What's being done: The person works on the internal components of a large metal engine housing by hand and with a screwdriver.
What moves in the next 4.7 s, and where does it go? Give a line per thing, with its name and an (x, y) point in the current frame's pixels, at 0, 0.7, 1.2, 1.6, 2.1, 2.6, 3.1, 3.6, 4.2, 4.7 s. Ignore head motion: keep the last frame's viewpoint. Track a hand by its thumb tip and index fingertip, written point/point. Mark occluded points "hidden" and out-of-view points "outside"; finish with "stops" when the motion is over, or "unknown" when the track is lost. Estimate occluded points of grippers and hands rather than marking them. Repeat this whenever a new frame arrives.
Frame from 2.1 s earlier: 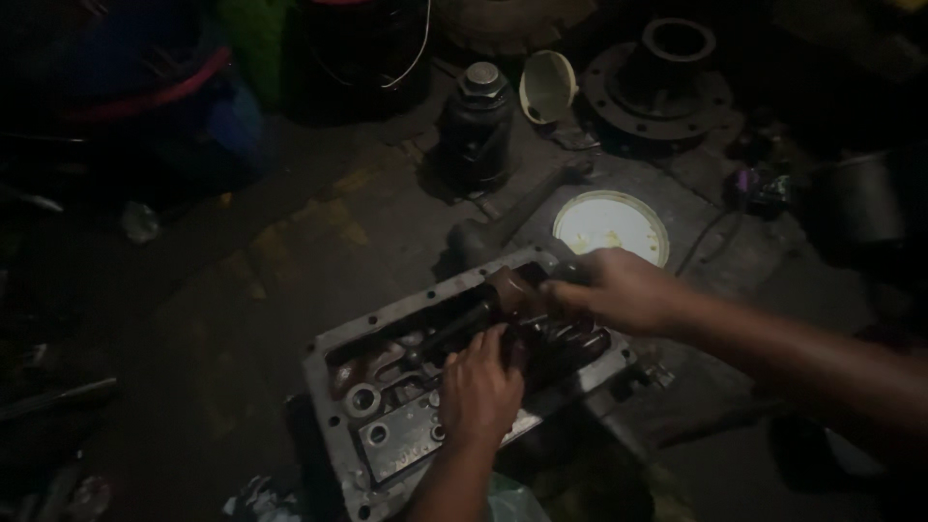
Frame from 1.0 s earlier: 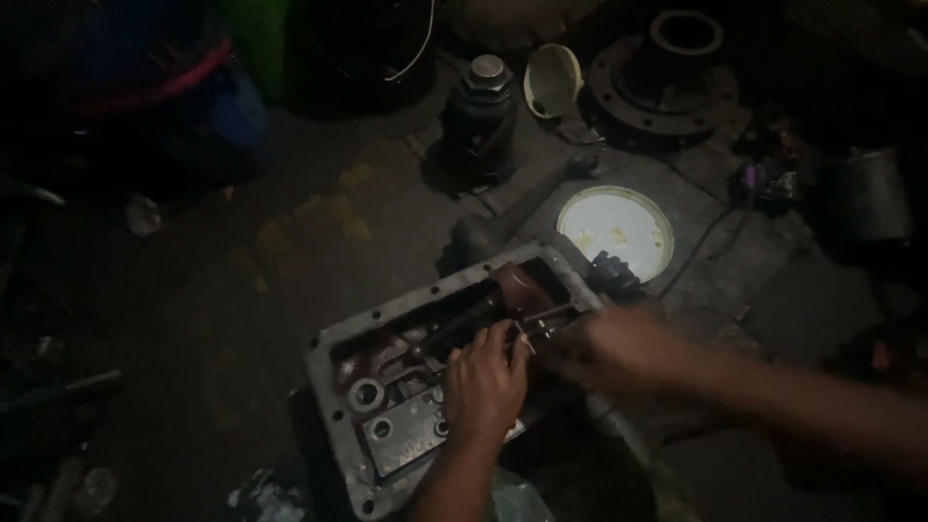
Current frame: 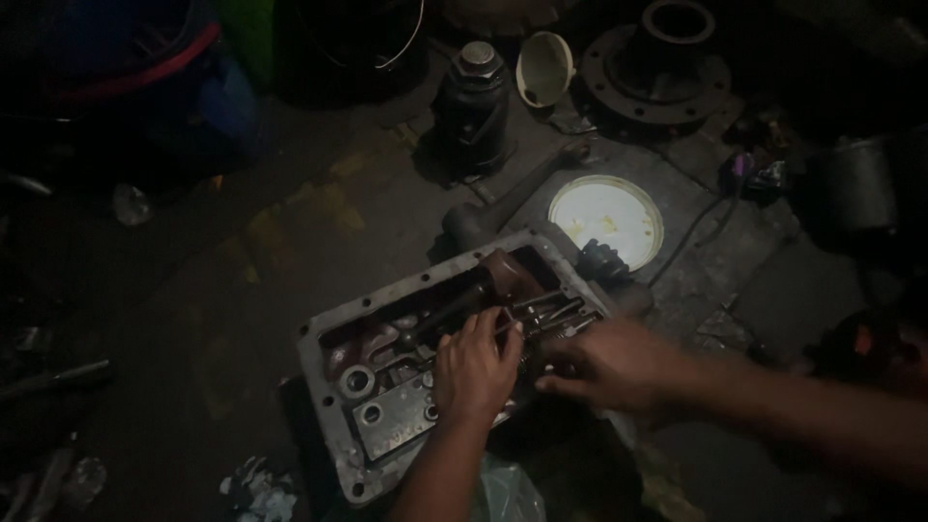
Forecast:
green-handled screwdriver: hidden hidden hidden hidden hidden hidden (411, 202) (427, 232) (472, 311) (467, 309)
dark metal wrench: (558, 358) (575, 295) (537, 317) (531, 309) (532, 313) (553, 250) (485, 211) (542, 222) (565, 314) (536, 296)
left hand: (511, 324)/(491, 309) (514, 327)/(491, 311) (517, 323)/(497, 316) (501, 336)/(496, 311) (511, 326)/(497, 319) (466, 277)/(467, 274) (461, 206)/(489, 213) (463, 236)/(485, 227) (457, 338)/(450, 329) (460, 340)/(450, 332)
right hand: (548, 381)/(549, 371) (567, 306)/(584, 313) (546, 344)/(536, 320) (525, 336)/(530, 310) (524, 342)/(523, 308) (531, 263)/(540, 270) (503, 192)/(503, 191) (551, 218)/(544, 207) (574, 342)/(563, 323) (550, 327)/(537, 297)

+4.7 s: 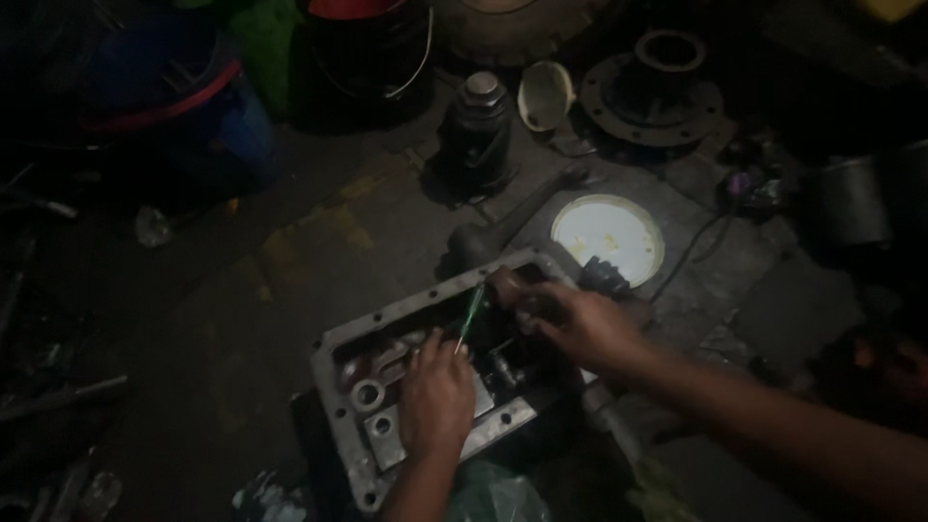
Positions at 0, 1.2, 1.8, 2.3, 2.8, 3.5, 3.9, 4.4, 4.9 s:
dark metal wrench: (534, 306) (537, 324) (534, 326) hidden hidden (506, 340) (550, 332) (527, 333) (571, 306)
right hand: (546, 335)/(535, 307) (539, 345)/(533, 331) (533, 343)/(539, 322) (502, 383)/(491, 369) (493, 371)/(490, 357) (516, 381)/(506, 371) (563, 353)/(545, 334) (539, 369)/(524, 358) (587, 306)/(583, 303)

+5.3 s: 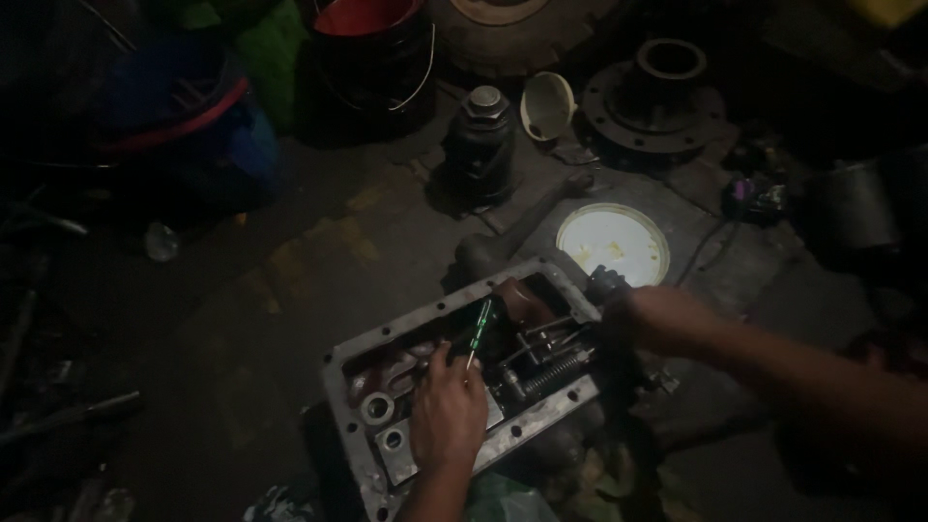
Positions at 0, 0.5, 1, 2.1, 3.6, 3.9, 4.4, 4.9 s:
right hand: (610, 338)/(599, 335) (596, 343)/(600, 348) (589, 350)/(584, 346) (587, 346)/(590, 343) (522, 358)/(523, 349) (523, 342)/(514, 316) (535, 360)/(523, 338) (503, 380)/(499, 362)

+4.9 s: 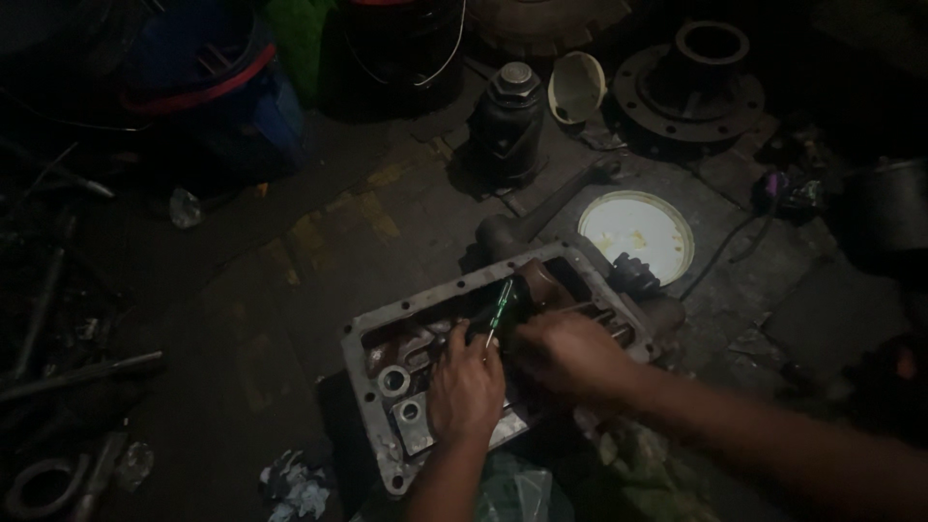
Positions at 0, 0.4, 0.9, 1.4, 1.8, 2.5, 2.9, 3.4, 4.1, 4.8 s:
green-handled screwdriver: (497, 315) (497, 313) (500, 311) (501, 313) (494, 311) (514, 302) (492, 293) (522, 302) (486, 302) (512, 304)
dark metal wrench: hidden (580, 297) hidden hidden hidden (560, 308) (598, 285) hidden hidden hidden
left hand: (491, 341)/(482, 338) (492, 343)/(483, 339) (492, 340)/(483, 334) (494, 342)/(484, 335) (489, 338)/(480, 330) (501, 338)/(494, 326) (491, 328)/(487, 339) (513, 330)/(507, 338) (482, 333)/(477, 349) (512, 334)/(505, 345)
right hand: (526, 361)/(522, 343) (593, 325)/(580, 309) (597, 363)/(574, 335) (573, 343)/(565, 323) (562, 332)/(560, 318) (560, 331)/(562, 313) (627, 320)/(599, 281) (556, 387)/(548, 339) (533, 397)/(524, 349) (562, 379)/(555, 337)

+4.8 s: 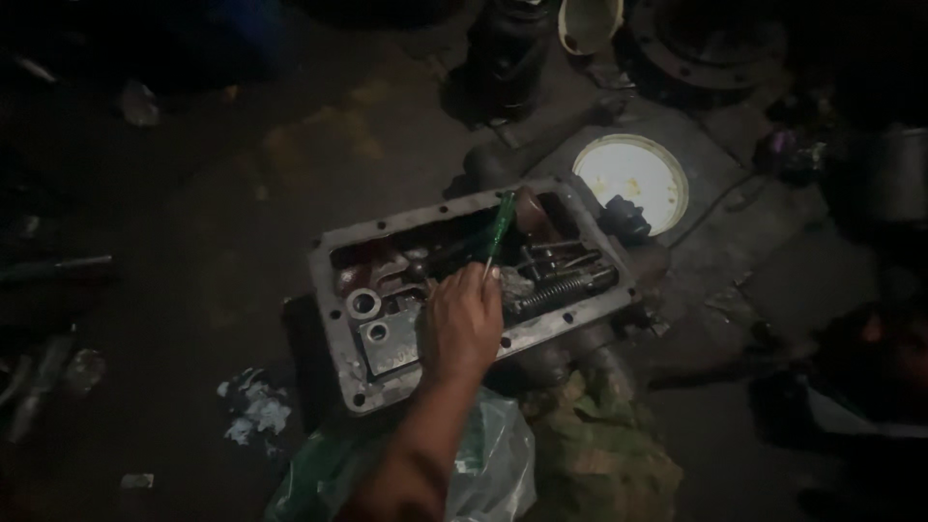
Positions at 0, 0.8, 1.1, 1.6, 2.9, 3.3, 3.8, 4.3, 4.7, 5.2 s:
green-handled screwdriver: (496, 241) (494, 239) (495, 240) (514, 241) (523, 249) (526, 256) (525, 247) (534, 221) (577, 166) hidden
dark metal wrench: hidden (588, 239) (563, 267) (542, 266) hidden (567, 257) (570, 245) (579, 243) (598, 190) (682, 190)
left hand: (492, 272)/(483, 283) (490, 269)/(483, 277) (485, 278)/(479, 293) (507, 274)/(499, 286) (511, 276)/(502, 294) (517, 278)/(505, 294) (515, 274)/(504, 289) (525, 251)/(520, 257) (577, 193)/(588, 186) (592, 281)/(575, 261)
right hand: (539, 321)/(536, 280) (568, 258)/(570, 249) (551, 294)/(557, 266) (520, 302)/(518, 259) (555, 298)/(546, 278) (570, 283)/(572, 274) (580, 262)/(584, 272) (591, 242)/(596, 244) (591, 186)/(592, 213) (660, 187)/(654, 196)

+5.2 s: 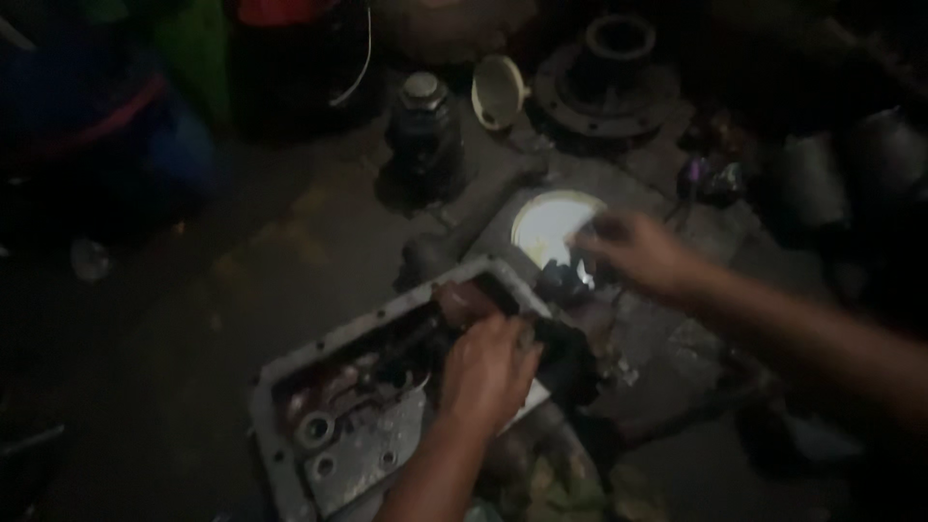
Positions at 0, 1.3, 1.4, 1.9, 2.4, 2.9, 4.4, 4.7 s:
dark metal wrench: (592, 239) (550, 303) (549, 300) (550, 299) (502, 272) (496, 254) (480, 255) (460, 229)
left hand: (533, 340)/(516, 320) (535, 365)/(520, 326) (536, 363)/(519, 325) (539, 355)/(521, 344) (481, 288)/(470, 280) (480, 305)/(467, 292) (466, 301)/(450, 265) (467, 310)/(454, 287)
right hand: (568, 242)/(571, 246) (553, 316)/(549, 298) (553, 312)/(549, 294) (553, 316)/(562, 303) (497, 286)/(506, 279) (482, 258)/(496, 262) (470, 251)/(487, 254) (453, 232)/(478, 229)

